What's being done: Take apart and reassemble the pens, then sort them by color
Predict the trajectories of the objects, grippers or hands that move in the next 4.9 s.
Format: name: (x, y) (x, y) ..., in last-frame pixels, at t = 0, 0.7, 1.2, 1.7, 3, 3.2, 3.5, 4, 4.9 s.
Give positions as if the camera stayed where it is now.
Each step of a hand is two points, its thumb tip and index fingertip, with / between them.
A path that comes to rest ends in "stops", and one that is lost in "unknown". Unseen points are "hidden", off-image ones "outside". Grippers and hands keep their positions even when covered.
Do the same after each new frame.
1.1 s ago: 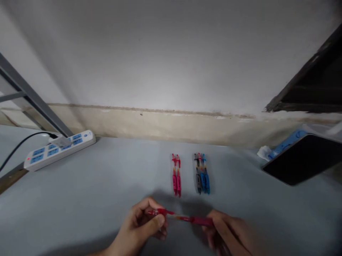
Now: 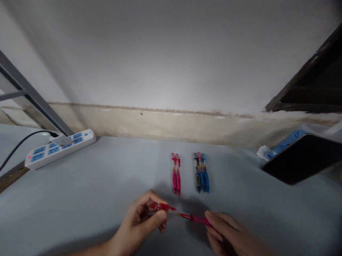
red retractable pen: (182, 215) (163, 211) (165, 216) (165, 216) (170, 179) (171, 175) stops
black retractable pen: (197, 173) (197, 173) (197, 173) (197, 173) (197, 173) (197, 173) (197, 173) (196, 177) (178, 213)
left hand: (167, 209)/(165, 210) (164, 192)/(161, 177) (166, 193)/(160, 181) (165, 193)/(159, 181) (174, 168)/(169, 155) (175, 162)/(171, 151) (168, 183)/(165, 168) (167, 200)/(171, 179) (167, 210)/(166, 209)
right hand: (201, 207)/(214, 238) (199, 210)/(200, 234) (196, 209)/(199, 232) (198, 209)/(200, 232) (197, 209)/(198, 228) (197, 209)/(197, 227) (204, 210)/(189, 205) (205, 202)/(192, 196) (198, 215)/(188, 215)

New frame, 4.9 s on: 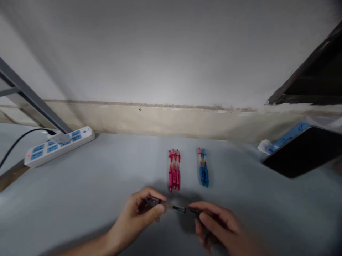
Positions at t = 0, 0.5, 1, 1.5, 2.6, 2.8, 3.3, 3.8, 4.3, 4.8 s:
black retractable pen: (177, 208) (176, 214) (180, 213) (179, 211) (179, 210) (179, 211) (181, 210) (187, 205) (187, 204) (180, 212)
left hand: (167, 205)/(165, 204) (165, 205)/(155, 218) (167, 211)/(163, 211) (163, 211)/(158, 212) (164, 210)/(159, 212) (164, 211)/(158, 212) (162, 207)/(157, 211) (158, 201)/(154, 206) (158, 200)/(154, 205) (163, 210)/(157, 212)
right hand: (198, 210)/(187, 210) (201, 225)/(189, 215) (199, 216)/(198, 228) (197, 213)/(200, 221) (201, 204)/(202, 222) (199, 214)/(207, 223) (202, 212)/(204, 215) (215, 205)/(222, 214) (214, 205)/(220, 213) (198, 217)/(197, 219)

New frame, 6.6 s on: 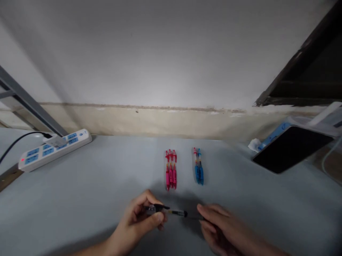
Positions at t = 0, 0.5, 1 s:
black retractable pen: (179, 213) (179, 199) (162, 193)
left hand: (164, 212)/(160, 213) (167, 193)/(165, 191) (164, 173)/(160, 162)
right hand: (195, 203)/(208, 229) (195, 196)/(202, 228) (194, 195)/(192, 213)

